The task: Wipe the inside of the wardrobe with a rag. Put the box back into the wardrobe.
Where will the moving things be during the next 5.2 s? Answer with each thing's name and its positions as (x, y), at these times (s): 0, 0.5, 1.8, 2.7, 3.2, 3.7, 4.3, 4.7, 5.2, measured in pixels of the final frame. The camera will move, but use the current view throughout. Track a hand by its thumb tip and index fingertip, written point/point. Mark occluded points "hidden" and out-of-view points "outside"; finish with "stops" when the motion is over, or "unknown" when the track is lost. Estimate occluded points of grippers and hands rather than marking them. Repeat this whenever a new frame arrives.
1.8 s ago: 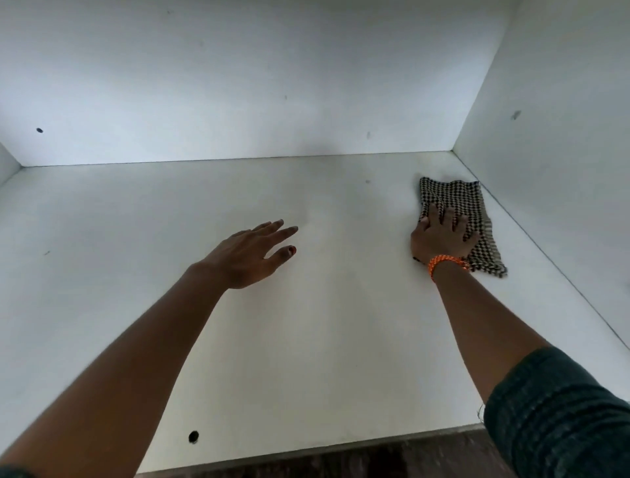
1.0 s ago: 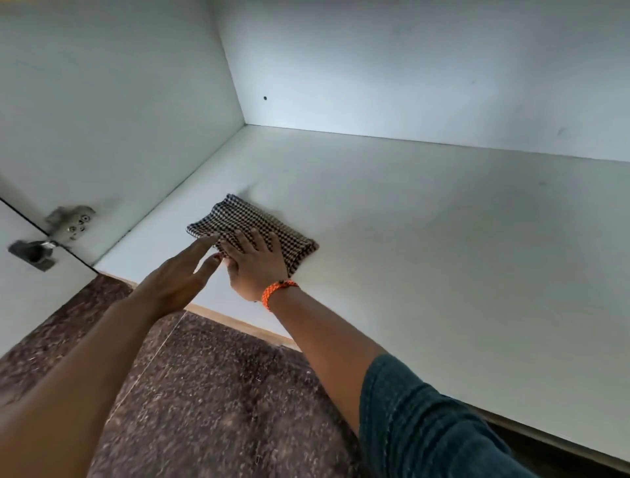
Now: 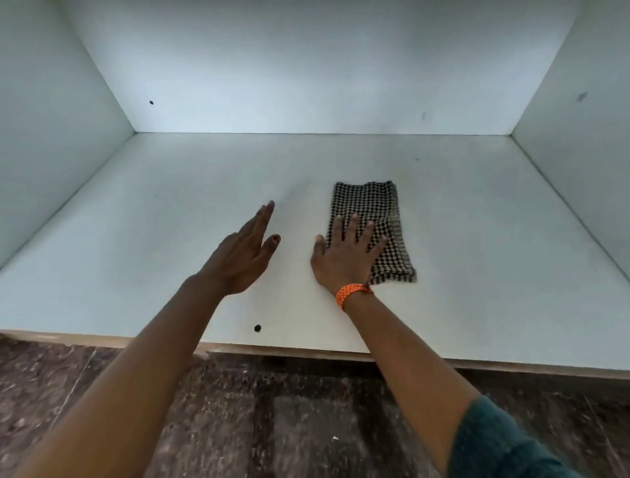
black and white checkered rag: (369, 230) (141, 275) (248, 287) hidden hidden hidden hidden hidden hidden
left hand: (277, 236)/(272, 201) (104, 314)/(90, 280) (226, 224)/(224, 211) outside unknown
right hand: (321, 238)/(343, 217) (107, 320)/(117, 289) (186, 321)/(216, 274) unknown

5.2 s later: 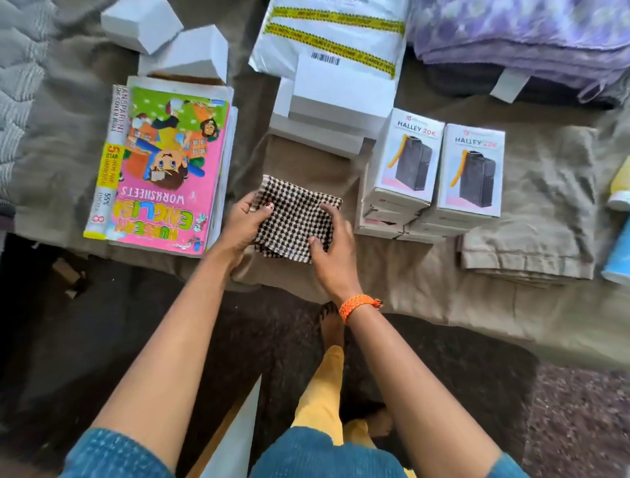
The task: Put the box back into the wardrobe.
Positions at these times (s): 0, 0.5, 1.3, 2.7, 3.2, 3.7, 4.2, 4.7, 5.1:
black and white checkered rag: (295, 219) (296, 198) (295, 204) stops
white Halley 20K box: (408, 160) (408, 160) (407, 161) outside outside hidden hidden hidden hidden
white Halley 20K box: (471, 175) (471, 175) (471, 175) outside outside hidden hidden hidden hidden
left hand: (270, 209)/(272, 194) (285, 215)/(279, 181) (399, 141)/(374, 123) (625, 399)/(609, 365) outside unknown
right hand: (316, 240)/(322, 204) (306, 223)/(316, 204) (535, 158)/(527, 154) outside outside unknown

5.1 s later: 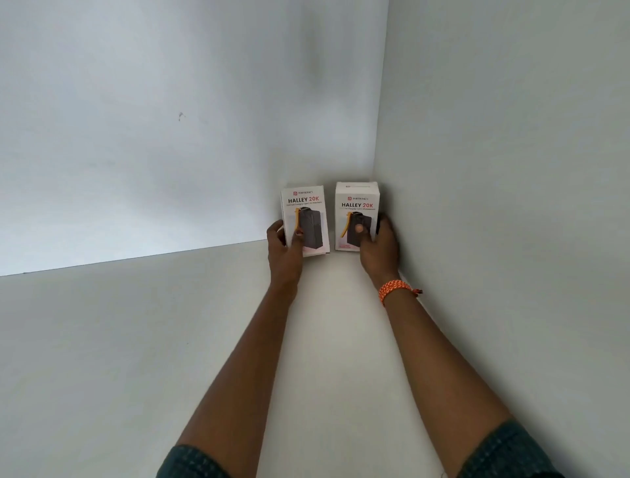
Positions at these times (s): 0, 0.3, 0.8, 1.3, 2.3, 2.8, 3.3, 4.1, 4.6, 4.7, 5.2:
white Halley 20K box: (305, 221) (315, 216) (323, 213) (330, 202) stops
left hand: (301, 231)/(287, 222) (308, 237)/(296, 224) (315, 235)/(299, 230) (305, 254)/(288, 249) unknown
right hand: (363, 230)/(366, 218) (358, 234)/(374, 220) (349, 239)/(366, 217) (353, 242)/(350, 243) unknown

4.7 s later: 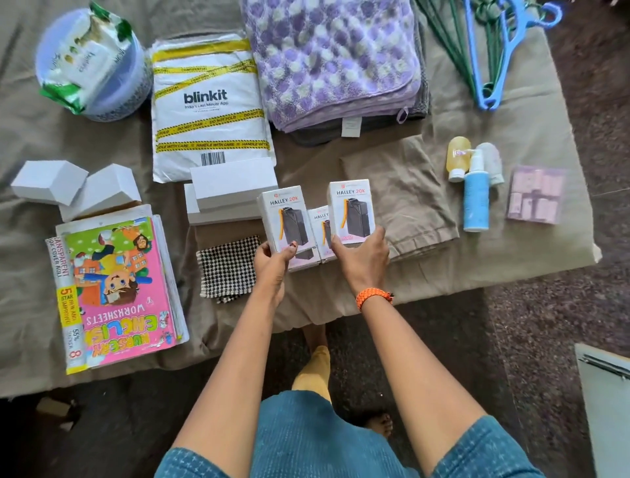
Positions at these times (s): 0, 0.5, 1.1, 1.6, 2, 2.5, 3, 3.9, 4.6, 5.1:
white Halley 20K box: (288, 226) (480, 344) hidden hidden hidden hidden hidden hidden hidden hidden
white Halley 20K box: (351, 211) (582, 435) hidden hidden hidden hidden hidden hidden hidden hidden
left hand: (296, 251)/(283, 243) (483, 391)/(452, 351) unknown
right hand: (334, 235)/(369, 231) (533, 444)/(579, 454) unknown

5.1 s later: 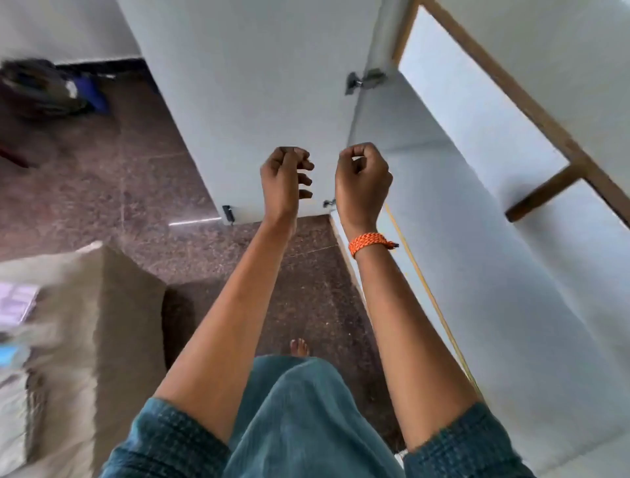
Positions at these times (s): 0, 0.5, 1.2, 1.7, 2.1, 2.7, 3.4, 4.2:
white Halley 20K box: hidden outside outside outside outside (250, 256) outside outside
white Halley 20K box: hidden outside outside outside outside (313, 254) outside outside
left hand: (284, 163)/(294, 161) outside outside outside outside (261, 262)/(245, 265) outside outside
right hand: (337, 154)/(330, 161) outside outside outside outside (295, 266)/(323, 263) outside outside

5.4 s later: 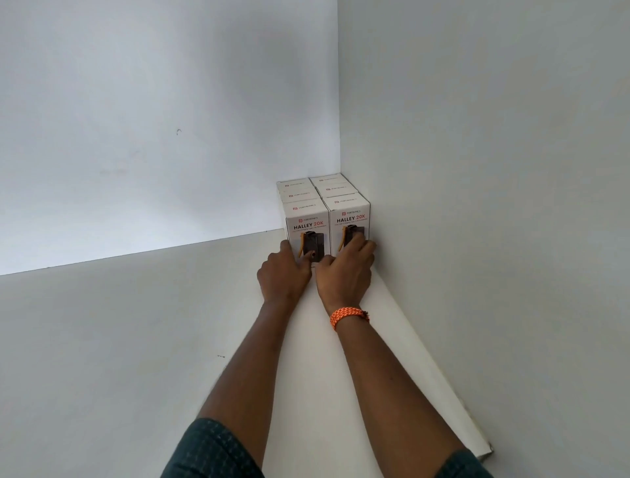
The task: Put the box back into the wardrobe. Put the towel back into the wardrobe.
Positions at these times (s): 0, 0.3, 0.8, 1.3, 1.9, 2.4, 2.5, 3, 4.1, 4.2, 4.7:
left hand: (308, 250)/(288, 251) (311, 262)/(287, 244) (207, 387)/(203, 360) unknown
right hand: (333, 259)/(353, 238) (330, 262)/(350, 241) (253, 381)/(276, 349) unknown

